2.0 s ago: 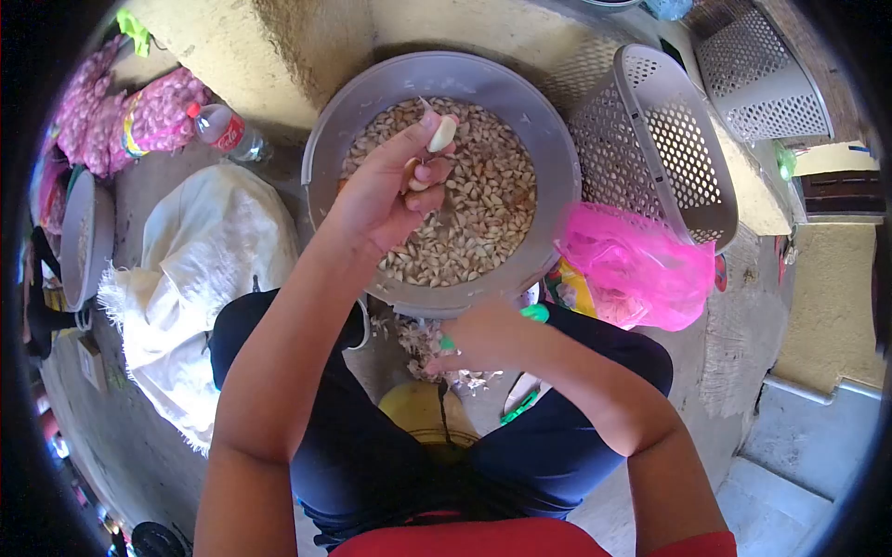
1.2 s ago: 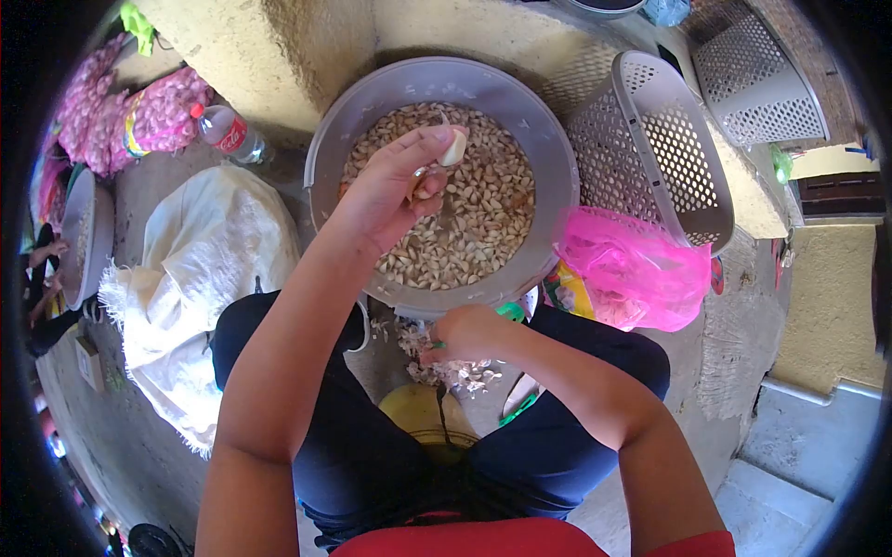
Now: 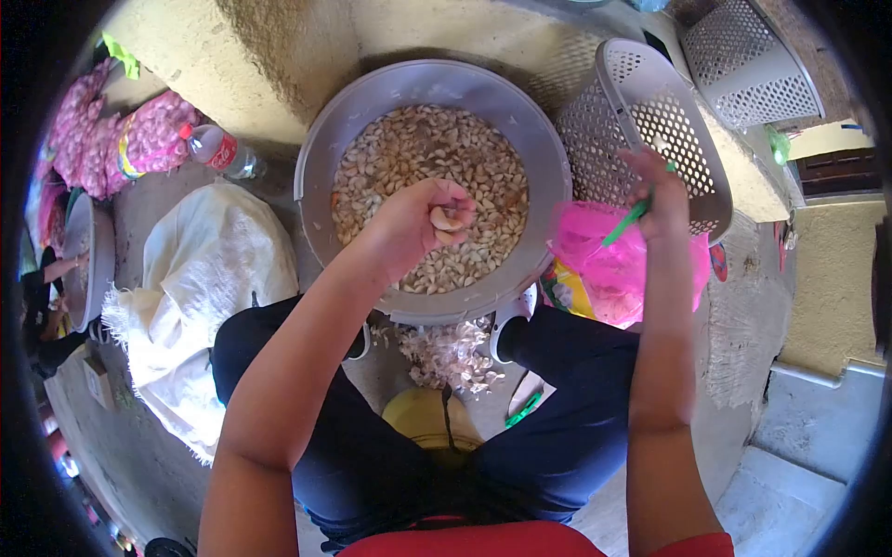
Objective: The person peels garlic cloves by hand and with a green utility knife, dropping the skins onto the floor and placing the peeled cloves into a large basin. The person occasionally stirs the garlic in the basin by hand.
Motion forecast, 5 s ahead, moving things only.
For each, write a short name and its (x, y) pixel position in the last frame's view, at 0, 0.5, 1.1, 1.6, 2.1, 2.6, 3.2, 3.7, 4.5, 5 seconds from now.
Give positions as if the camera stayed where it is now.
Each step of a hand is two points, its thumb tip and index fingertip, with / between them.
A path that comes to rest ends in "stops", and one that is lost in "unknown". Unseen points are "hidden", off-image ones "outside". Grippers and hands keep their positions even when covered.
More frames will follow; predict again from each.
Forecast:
green utility knife: (634, 214) (498, 211) (509, 213) (508, 216) (509, 223) (530, 236) (538, 224) (516, 209) (509, 217) (507, 218)
garlic clove: (446, 219) (448, 202) (455, 208) (464, 194) (464, 204) (476, 227) (469, 204) (468, 193) (474, 209) (472, 202)
left hand: (448, 189)/(462, 194) (447, 186)/(462, 184) (454, 184)/(470, 186) (466, 186)/(479, 186) (463, 194)/(482, 192) (473, 206)/(475, 217) (461, 196)/(472, 195) (453, 184)/(466, 190) (464, 199)/(476, 205) (458, 191)/(472, 199)
right hand: (647, 153)/(641, 146) (468, 210)/(475, 191) (473, 215)/(484, 203) (480, 211)/(495, 210) (476, 221)/(491, 220) (488, 217)/(492, 222) (498, 201)/(499, 194) (481, 221)/(490, 206) (465, 241)/(487, 223) (458, 233)/(489, 211)

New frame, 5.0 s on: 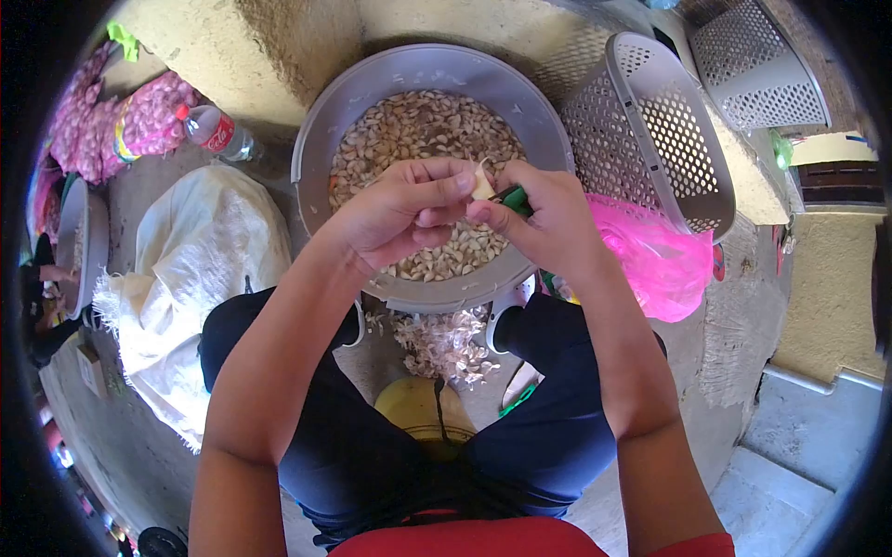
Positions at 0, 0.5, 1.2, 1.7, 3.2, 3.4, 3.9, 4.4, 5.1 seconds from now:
green utility knife: (517, 203) (509, 196) (523, 186) (534, 186) (528, 208) (538, 196) (526, 191) (522, 213) (527, 221)
garlic clove: (482, 185) (477, 174) (468, 164) (491, 165) (486, 165) (492, 158) (482, 159) (485, 167) (494, 159)
left hand: (468, 173)/(482, 182) (460, 165)/(482, 162) (449, 145)/(459, 168) (476, 158)/(478, 173) (480, 175)/(477, 164) (472, 166)/(467, 150) (469, 174)/(464, 168) (461, 166)/(453, 174) (484, 178)/(473, 167)
right hand: (466, 217)/(498, 197) (459, 203)/(502, 186) (478, 189)/(491, 174) (497, 181)/(499, 158) (489, 178)/(490, 154) (496, 176)/(492, 153) (491, 190)/(486, 157) (485, 177)/(479, 164) (502, 160)/(487, 155)

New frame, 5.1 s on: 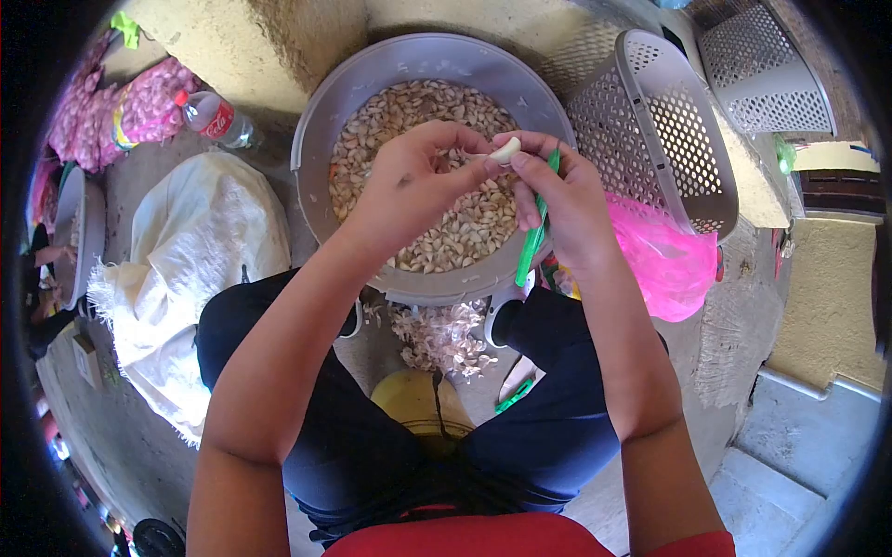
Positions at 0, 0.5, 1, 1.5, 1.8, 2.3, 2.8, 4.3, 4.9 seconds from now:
green utility knife: (538, 216) (532, 222) (530, 231) (522, 233) (517, 239) (532, 236) (633, 187) hidden hidden
garlic clove: (506, 150) (498, 161) (497, 176) (490, 171) (495, 179) (517, 172) hidden hidden hidden
papery garlic skin: hidden hidden hidden hidden (477, 152) (466, 135) (496, 165) hidden hidden
left hand: (495, 170)/(483, 158) (483, 173)/(471, 169) (481, 187)/(473, 181) (479, 173)/(466, 170) (469, 155)/(460, 159) (462, 139)/(452, 143) (482, 174)/(470, 176) (440, 156)/(449, 140) (450, 133)/(451, 139)
right hand: (515, 152)/(498, 146) (503, 156)/(493, 156) (503, 171)/(483, 168) (490, 182)/(478, 168) (501, 179)/(483, 166) (521, 170)/(506, 163) (674, 140)/(665, 132) (470, 295)/(458, 281) (453, 285)/(449, 273)

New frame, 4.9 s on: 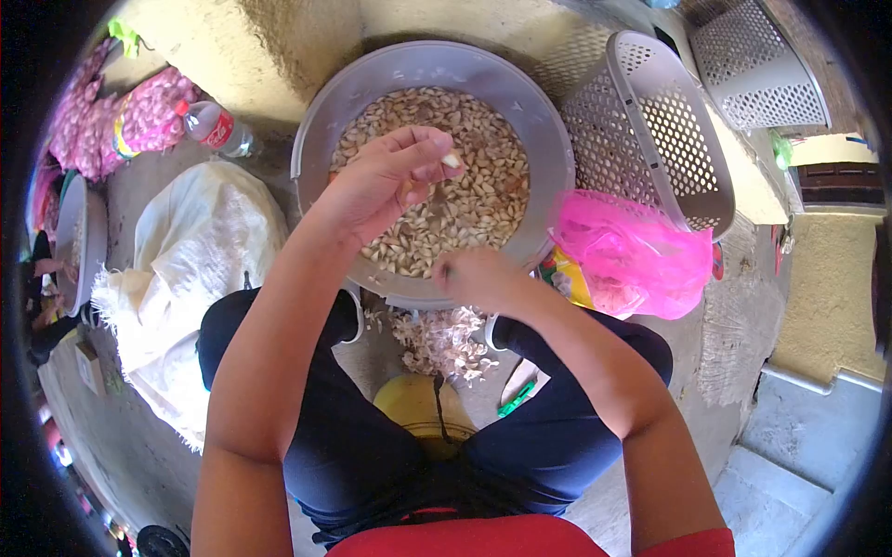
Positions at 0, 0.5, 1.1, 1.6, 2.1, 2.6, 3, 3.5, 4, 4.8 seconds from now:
green utility knife: hidden (521, 198) (521, 199) (532, 216) (514, 235) (516, 232) (530, 232) (531, 233) (518, 255) (521, 233)
garlic clove: (450, 160) (465, 169) (473, 174) (486, 179) (479, 167) (486, 155) (487, 166) (485, 181) (487, 181) (497, 164)
left hand: (441, 139)/(443, 144) (456, 145)/(458, 154) (464, 150)/(463, 160) (476, 171)/(478, 147) (472, 163)/(462, 160) (474, 171)/(472, 158) (475, 166)/(477, 148) (472, 183)/(464, 168) (480, 184)/(469, 175) (480, 157)/(478, 165)
right hand: (451, 288)/(446, 276) (478, 191)/(483, 170) (485, 187)/(498, 180) (509, 153)/(506, 156) (484, 174)/(480, 161) (492, 160)/(487, 154) (492, 172)/(487, 161) (498, 178)/(478, 169) (508, 175)/(481, 167) (521, 155)/(491, 142)

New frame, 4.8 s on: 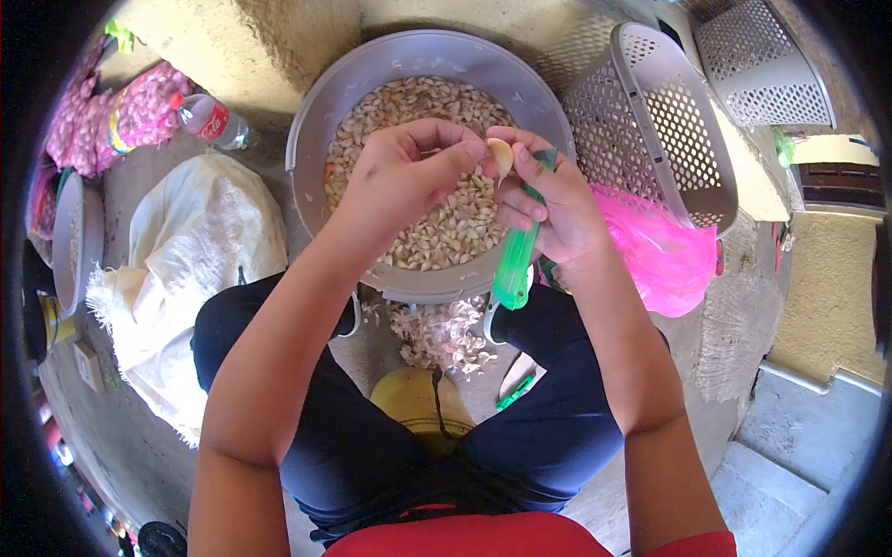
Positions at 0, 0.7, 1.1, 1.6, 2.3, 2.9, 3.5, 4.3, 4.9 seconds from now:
green utility knife: (523, 230) (508, 230) (502, 238) (511, 246) (518, 244) (524, 230) (516, 224) (532, 168) (532, 181)
garlic clove: (499, 156) (472, 173) (473, 171) (475, 172) (477, 163) (477, 152) (479, 156) (481, 164) (473, 158)
left hand: (480, 149)/(478, 157) (453, 169)/(455, 177) (456, 173)/(457, 183) (467, 171)/(462, 175) (444, 142)/(450, 141) (460, 162)/(452, 152) (477, 180)/(459, 179) (492, 178)/(477, 180) (486, 175)/(472, 161)
right hand: (524, 147)/(492, 133) (484, 165)/(464, 162) (492, 161)/(468, 157) (480, 164)/(473, 171) (496, 156)/(482, 168) (488, 160)/(484, 158) (491, 158)/(480, 146) (493, 161)/(494, 148) (489, 172)/(494, 155)

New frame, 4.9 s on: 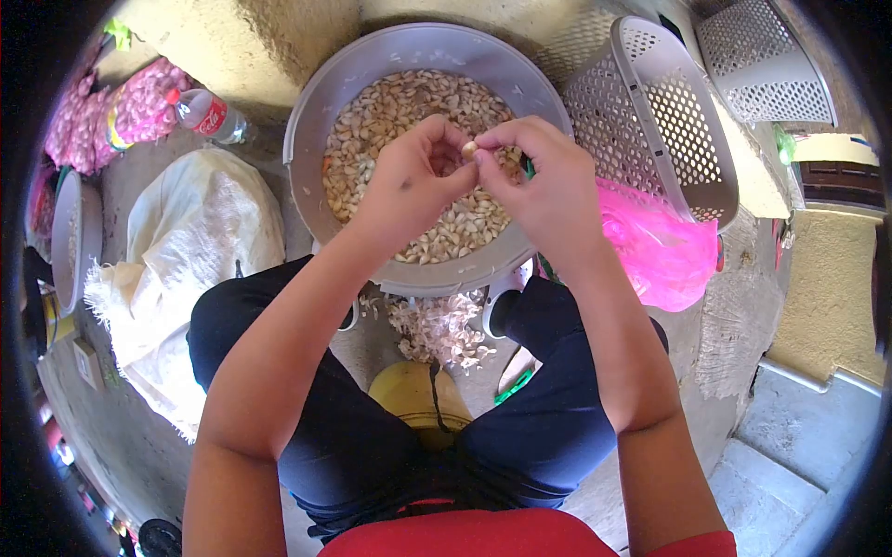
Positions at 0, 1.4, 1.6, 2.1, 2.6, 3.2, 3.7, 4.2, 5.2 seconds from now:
green utility knife: (530, 170) (535, 220) (524, 227) (528, 250) (521, 257) (515, 251) (518, 236) (522, 218) (509, 226)
garlic clove: (470, 148) (477, 140) (484, 137) (489, 156) (494, 153) (492, 144) (480, 140) (496, 123) (483, 141)
left hand: (484, 164)/(470, 150) (480, 161)/(476, 136) (474, 141)/(467, 117) (469, 164)/(465, 143) (471, 157)/(477, 145) (475, 150)/(486, 121) (459, 142)/(460, 133) (472, 122)/(469, 134) (471, 145)/(464, 152)
right hand: (486, 161)/(491, 143) (497, 141)/(484, 137) (500, 139)/(482, 135) (505, 154)/(498, 163) (511, 151)/(501, 162) (509, 144)/(493, 152) (487, 146)/(476, 145) (498, 133)/(489, 116) (498, 133)/(478, 125)

